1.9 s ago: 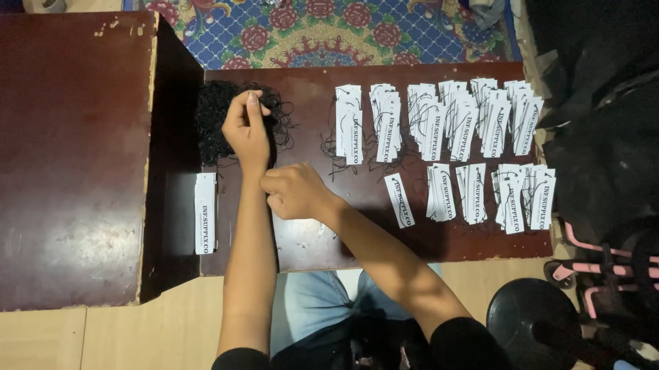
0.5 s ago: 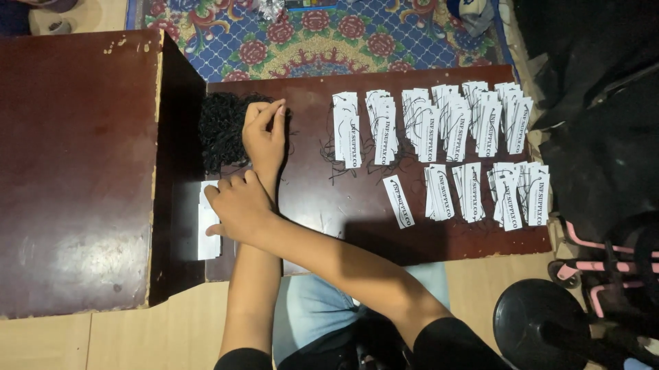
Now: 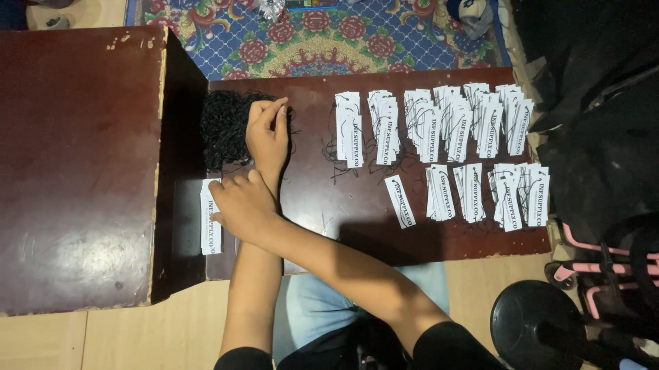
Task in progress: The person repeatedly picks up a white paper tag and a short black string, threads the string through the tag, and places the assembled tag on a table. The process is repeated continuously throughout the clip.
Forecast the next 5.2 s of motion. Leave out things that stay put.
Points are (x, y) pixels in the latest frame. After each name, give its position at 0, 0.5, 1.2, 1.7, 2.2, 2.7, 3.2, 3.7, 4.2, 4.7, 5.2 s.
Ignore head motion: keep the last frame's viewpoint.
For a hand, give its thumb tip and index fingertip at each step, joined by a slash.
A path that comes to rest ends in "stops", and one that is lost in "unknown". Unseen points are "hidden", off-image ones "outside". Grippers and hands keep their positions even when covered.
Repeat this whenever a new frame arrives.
white paper tag: (212, 216) (214, 209) (215, 204) (317, 141) (318, 145) (319, 145) (321, 144) (321, 147) (319, 147) (318, 150) (309, 136)
short black string: (287, 105) (287, 104) (291, 107) (305, 105) (311, 115) (311, 119) (314, 119) (316, 122) (316, 123) (318, 126) (311, 128)
left hand: (283, 109)/(287, 99) (282, 108)/(286, 99) (289, 109)/(288, 101) (301, 113)/(306, 101) (310, 121)/(314, 115) (313, 122)/(316, 117) (313, 122)/(314, 118) (315, 126)/(318, 123) (315, 125)/(317, 121) (316, 127)/(319, 124) (303, 118)/(303, 115)
right hand: (215, 215)/(217, 188) (218, 211)/(213, 182) (220, 193)/(215, 181) (322, 126)/(321, 111) (324, 134)/(322, 116) (324, 132)/(320, 114) (326, 131)/(321, 111) (325, 132)/(320, 113) (324, 132)/(320, 122) (325, 130)/(322, 128) (320, 134)/(319, 135)

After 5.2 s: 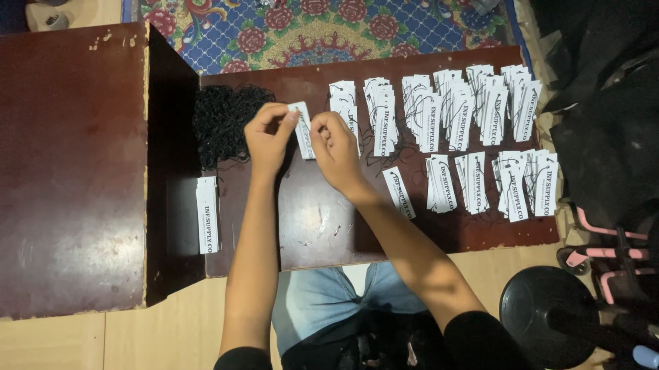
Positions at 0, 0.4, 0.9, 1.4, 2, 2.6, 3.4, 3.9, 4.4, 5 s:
white paper tag: (303, 131) (282, 114) (284, 119) (269, 117) (310, 128) (324, 129) (396, 190) (391, 180) (395, 186) (395, 186)
short black string: (305, 122) (282, 130) (280, 134) (272, 134) (309, 126) (323, 123) (396, 180) (393, 172) stops
short black string: hidden hidden hidden hidden hidden hidden hidden hidden (272, 114) (279, 127)
left hand: (296, 112)/(296, 109) (268, 102)/(269, 102) (268, 104)/(271, 101) (250, 104)/(257, 101) (305, 118)/(303, 113) (267, 100)/(296, 109) (259, 95)/(287, 101) (256, 94)/(288, 100) (252, 97)/(273, 110) (253, 105)/(275, 118)
right hand: (314, 128)/(312, 130) (305, 152)/(307, 160) (297, 170)/(296, 169) (292, 169)/(289, 171) (303, 137)/(310, 131) (312, 132)/(322, 134) (390, 191)/(398, 190) (387, 175)/(397, 174) (311, 160)/(314, 148) (281, 147)/(283, 146)

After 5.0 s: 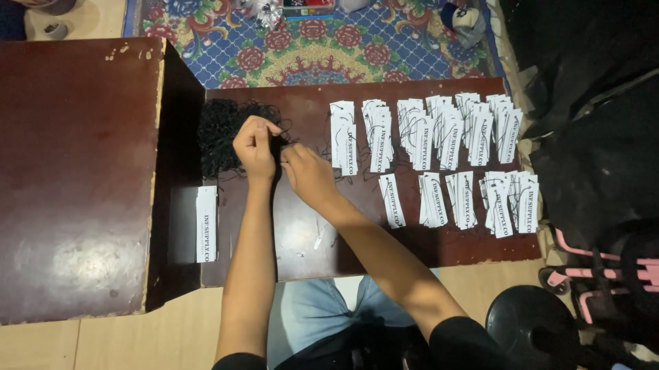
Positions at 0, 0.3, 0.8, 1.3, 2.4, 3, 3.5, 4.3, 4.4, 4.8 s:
short black string: (283, 141) (286, 139) (297, 137) (284, 147) (272, 158) (298, 130) (294, 127) stops
left hand: (261, 119)/(280, 132) (271, 118)/(282, 134) (293, 128)/(300, 135) (276, 123)/(281, 123) (267, 115)/(272, 113) (298, 126)/(300, 125) (291, 123)/(294, 121) stops
right hand: (283, 160)/(285, 160) (294, 154)/(292, 152) (304, 143)/(298, 144) (287, 163)/(282, 170) (268, 214)/(280, 215) (207, 220)/(209, 199) (212, 214)/(209, 193) (211, 204)/(212, 194) stops

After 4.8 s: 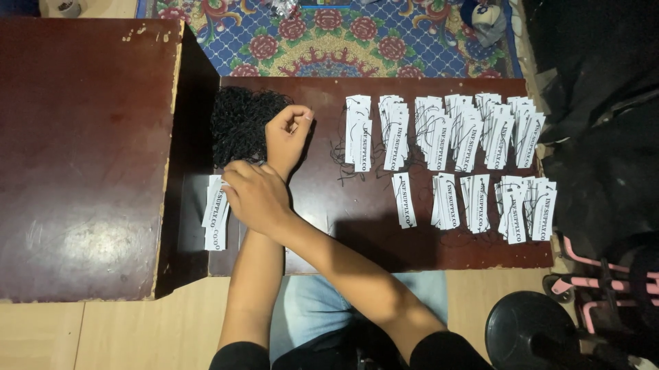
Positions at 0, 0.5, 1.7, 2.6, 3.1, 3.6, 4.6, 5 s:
white paper tag: (217, 203) (317, 154) (337, 142) (340, 142) (334, 142) (330, 143) (321, 124) (313, 116)
short black string: (311, 116) (310, 116) (328, 116) (331, 118) (330, 117) (331, 119) (325, 121) (317, 123)
left hand: (309, 113)/(312, 112) (313, 112)/(317, 110) (324, 118)/(330, 113) (330, 121)/(336, 117) (328, 120)/(333, 116) (328, 121)/(333, 117) (315, 114)/(316, 109) (307, 107)/(306, 107)
right hand: (224, 188)/(228, 184) (322, 135)/(313, 109) (341, 122)/(338, 109) (345, 122)/(341, 108) (341, 126)/(339, 107) (337, 124)/(333, 115) (337, 128)/(335, 131) (331, 135)/(330, 140)

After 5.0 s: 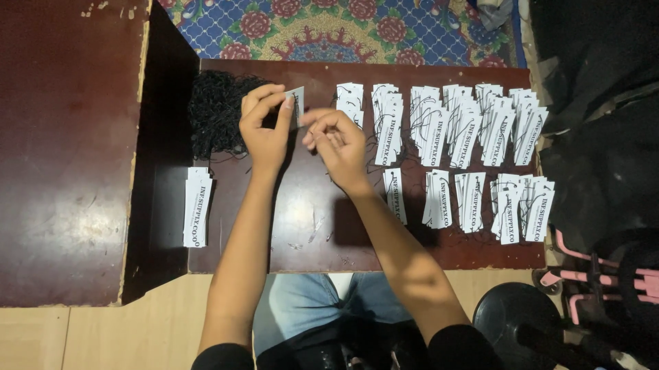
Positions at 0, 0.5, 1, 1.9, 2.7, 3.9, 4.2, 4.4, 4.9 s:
white paper tag: (295, 108) (288, 106) (298, 110) (321, 120) (395, 198) stops
short black string: (300, 115) (291, 111) (298, 115) (322, 117) (396, 188) stops
left hand: (289, 98)/(288, 97) (275, 93)/(277, 90) (289, 99)/(289, 97) (280, 94)/(303, 110) (285, 94)/(303, 110) (288, 113)/(287, 111) (284, 109)/(286, 98) (281, 105)/(278, 91) (254, 91)/(258, 88)
right hand: (315, 129)/(313, 135) (306, 139)/(302, 140) (306, 137)/(304, 132) (309, 126)/(323, 123) (386, 206)/(396, 202) (300, 150)/(310, 149) (290, 141)/(292, 140) (288, 155)/(290, 148) (292, 148)/(290, 147)

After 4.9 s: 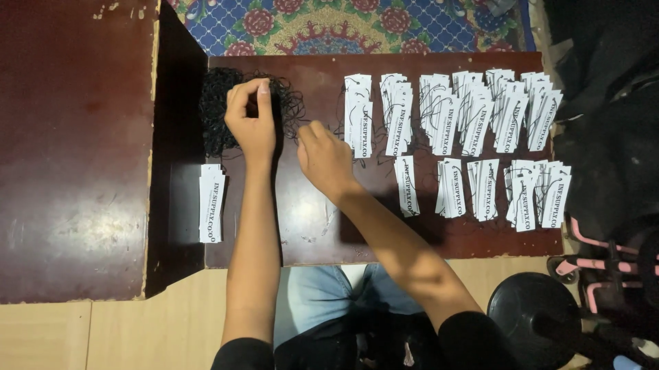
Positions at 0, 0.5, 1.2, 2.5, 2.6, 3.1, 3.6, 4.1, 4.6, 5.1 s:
white paper tag: (212, 206) (212, 206) (212, 206) (212, 206) (212, 206) (212, 206) (212, 206) (211, 205) (217, 197) (314, 145)
short black string: (280, 105) (284, 107) (303, 110) (289, 119) (287, 119) (296, 108) (301, 102) (311, 114) (312, 113) (308, 98)
left hand: (265, 84)/(269, 81) (269, 83)/(275, 83) (296, 92)/(298, 111) (288, 87)/(289, 78) (285, 87)/(284, 76) (291, 90)/(294, 79) (297, 94)/(301, 84) (310, 105)/(310, 100) (312, 106)/(315, 102) (306, 99)/(309, 89)
right hand: (303, 140)/(302, 139) (298, 134)/(293, 130) (305, 126)/(303, 125) (294, 168)/(299, 172) (292, 174)/(297, 176) (301, 148)/(297, 150) (281, 144)/(278, 138) (216, 193)/(217, 167) (219, 184)/(215, 175) (312, 122)/(305, 110)

